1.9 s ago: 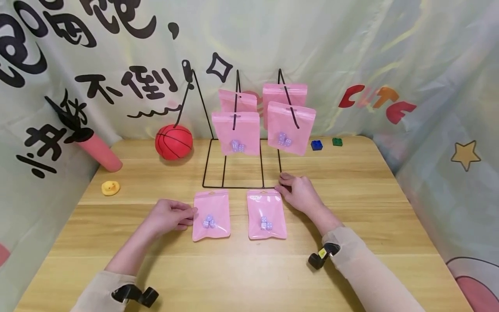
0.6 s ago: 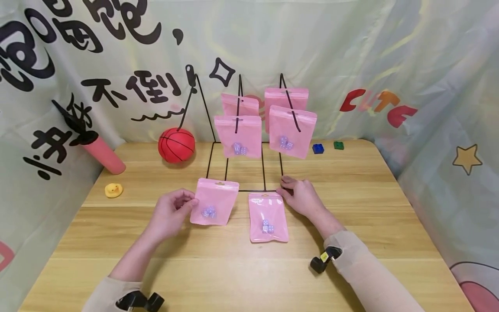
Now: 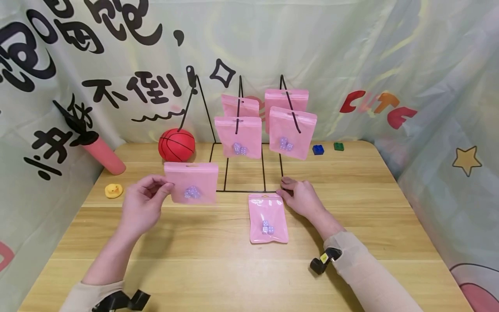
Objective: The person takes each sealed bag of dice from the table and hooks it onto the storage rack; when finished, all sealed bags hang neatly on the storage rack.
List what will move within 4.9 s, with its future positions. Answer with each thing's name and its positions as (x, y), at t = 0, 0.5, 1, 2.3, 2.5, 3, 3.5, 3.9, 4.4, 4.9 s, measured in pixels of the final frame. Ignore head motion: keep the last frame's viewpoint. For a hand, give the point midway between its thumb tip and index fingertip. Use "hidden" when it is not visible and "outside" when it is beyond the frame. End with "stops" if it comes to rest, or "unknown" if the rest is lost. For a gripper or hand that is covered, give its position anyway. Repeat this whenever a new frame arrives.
pink sealed bag of dice: (191, 183) (180, 162) (178, 154) (190, 133) (191, 127) (192, 124) stops
left hand: (175, 185) (163, 164) (163, 156) (176, 132) (178, 128) (179, 123) (173, 129) (169, 148) (189, 177) (218, 200)

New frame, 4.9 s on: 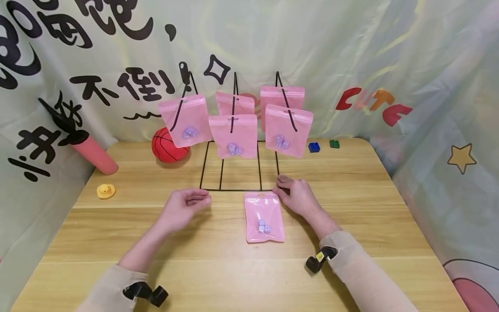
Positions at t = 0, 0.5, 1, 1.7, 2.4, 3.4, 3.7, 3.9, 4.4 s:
pink sealed bag of dice: (264, 218) (264, 218) (264, 218) (262, 216) (245, 197) (192, 172) (181, 162) (177, 157) (176, 152)
left hand: (213, 199) (237, 210) (251, 216) (250, 214) (233, 201) (176, 177) (165, 167) (161, 162) (160, 156)

